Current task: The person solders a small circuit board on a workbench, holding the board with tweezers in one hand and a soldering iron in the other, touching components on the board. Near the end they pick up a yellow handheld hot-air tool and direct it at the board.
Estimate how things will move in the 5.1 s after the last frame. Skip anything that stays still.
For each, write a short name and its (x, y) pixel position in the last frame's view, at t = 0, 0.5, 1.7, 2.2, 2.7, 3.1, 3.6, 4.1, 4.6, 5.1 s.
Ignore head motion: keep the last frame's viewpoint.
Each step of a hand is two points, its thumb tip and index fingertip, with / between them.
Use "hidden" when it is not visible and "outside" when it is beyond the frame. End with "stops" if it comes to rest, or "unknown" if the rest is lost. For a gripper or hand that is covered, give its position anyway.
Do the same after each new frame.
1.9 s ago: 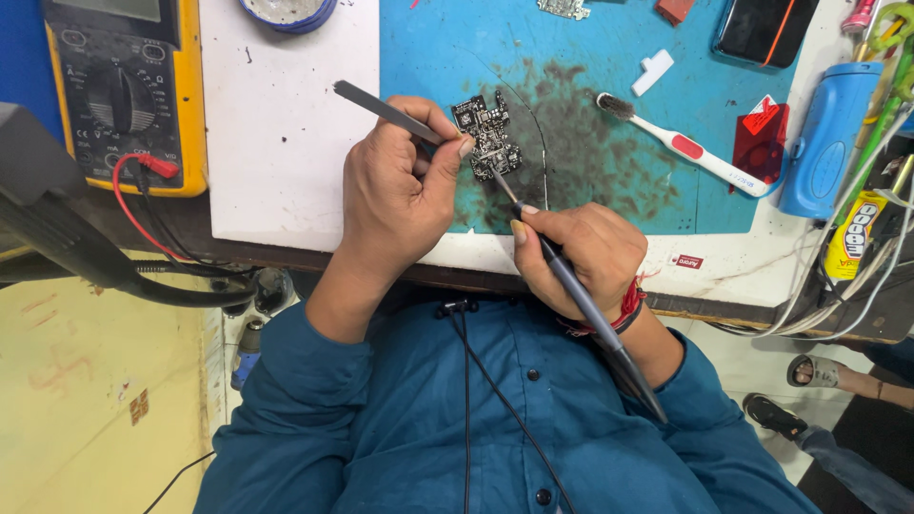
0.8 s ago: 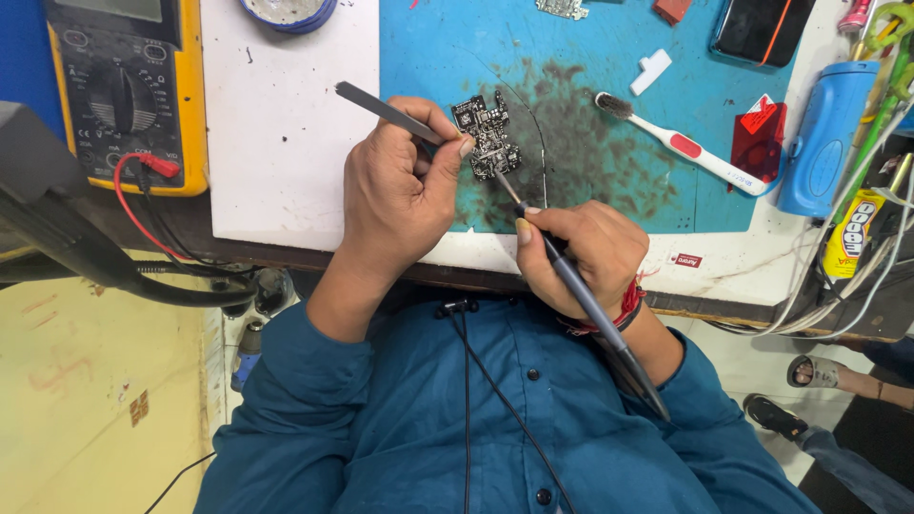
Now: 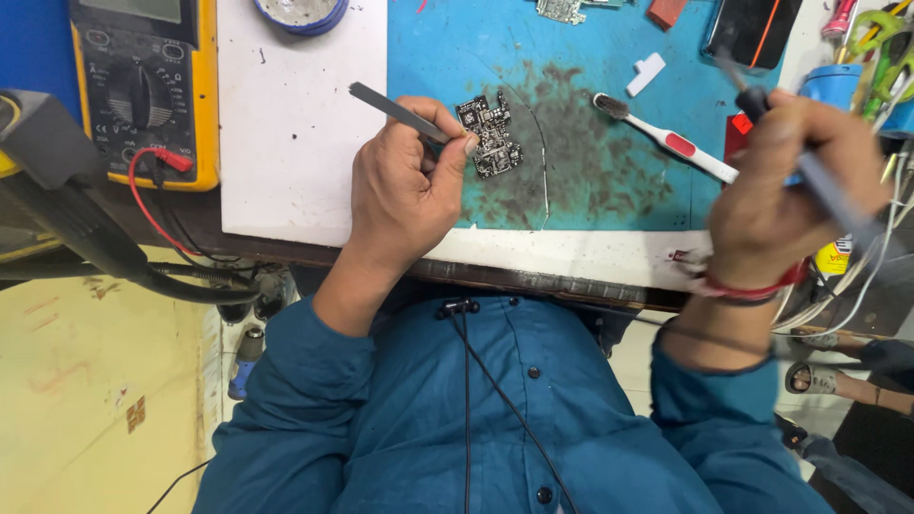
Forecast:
soldering iron: (814, 171) (697, 251) (593, 265) (589, 264) (583, 267) (588, 269) (588, 266) (587, 264) (581, 268) (579, 269)
right hand: (780, 121)/(778, 111) (627, 178)/(633, 181) (538, 221)/(553, 212) (537, 221)/(547, 212) (535, 223)/(541, 212) (535, 219)/(550, 210) (533, 220)/(548, 213) (533, 218)/(545, 209) (527, 222)/(541, 214) (525, 219)/(540, 214)

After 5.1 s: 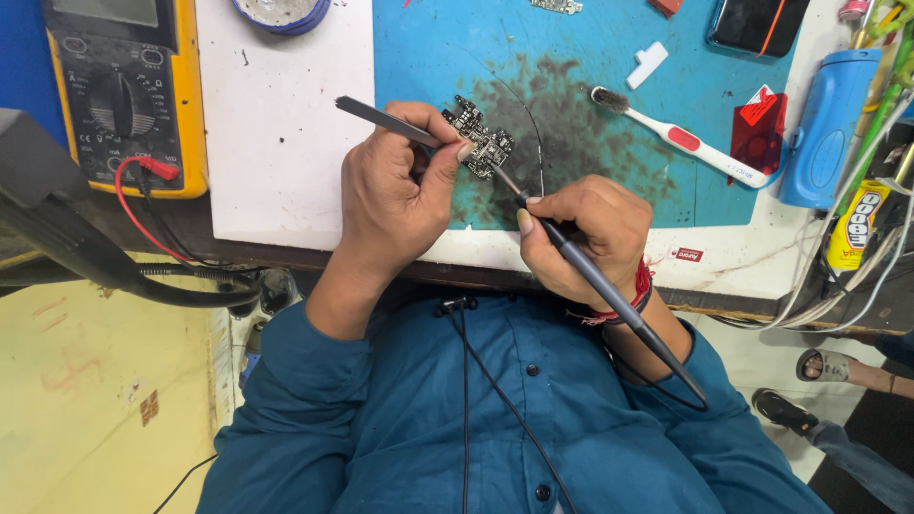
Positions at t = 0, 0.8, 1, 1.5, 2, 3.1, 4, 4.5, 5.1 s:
small black circuit board: (478, 137) (478, 137) (479, 138) (478, 138) (478, 137) (475, 117) (475, 117) (471, 120) (467, 124)
metal tweezers: (398, 127) (397, 129) (400, 129) (400, 131) (399, 129) (445, 204) (610, 163) (480, 143) (516, 147)
soldering iron: (581, 264) (579, 264) (581, 263) (580, 264) (579, 263) (567, 200) (564, 120) stops
yellow and black hot-air gun: hidden hidden hidden hidden hidden (4, 124) (4, 124) outside (285, 253)
left hand: (466, 138)/(448, 134) (466, 141)/(447, 138) (466, 141)/(448, 137) (467, 142)/(449, 139) (467, 141)/(449, 138) (484, 217)/(469, 208) (73, 229)/(141, 192) outside/(42, 215) (228, 332)/(192, 224)
right hand: (526, 213)/(541, 209) (527, 214)/(542, 209) (526, 215)/(541, 209) (526, 215)/(541, 210) (525, 214)/(540, 209) (564, 227)/(585, 166) (572, 201)/(578, 173) (473, 162)/(451, 118) (497, 179)/(494, 137)

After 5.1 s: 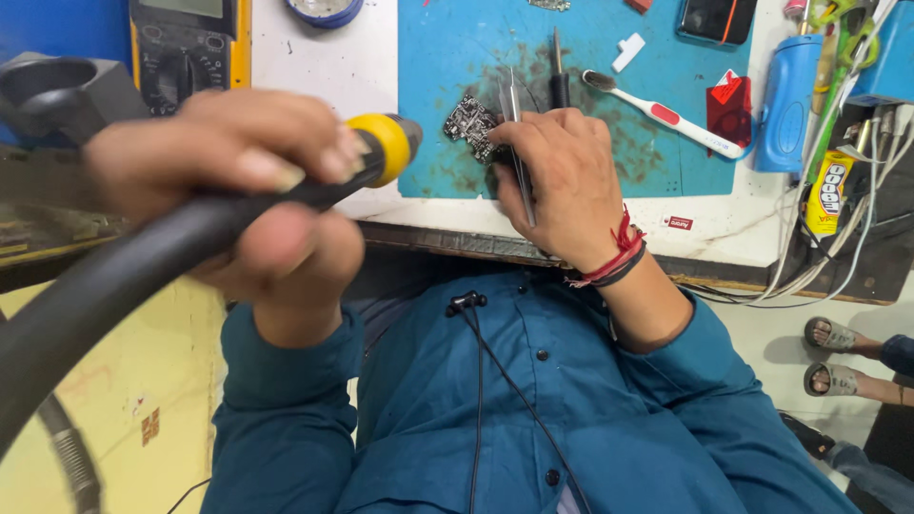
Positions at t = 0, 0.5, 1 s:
small black circuit board: (473, 126) (476, 144) (483, 158)
metal tweezers: (517, 146) (516, 153) (564, 173)
yellow and black hot-air gun: (336, 160) (329, 148) (429, 54)
left hand: (283, 231)/(248, 161) (392, 114)/(362, 146) outside/(412, 21)
right hand: (500, 177)/(497, 136) (498, 180)/(499, 144) (540, 184)/(547, 150)

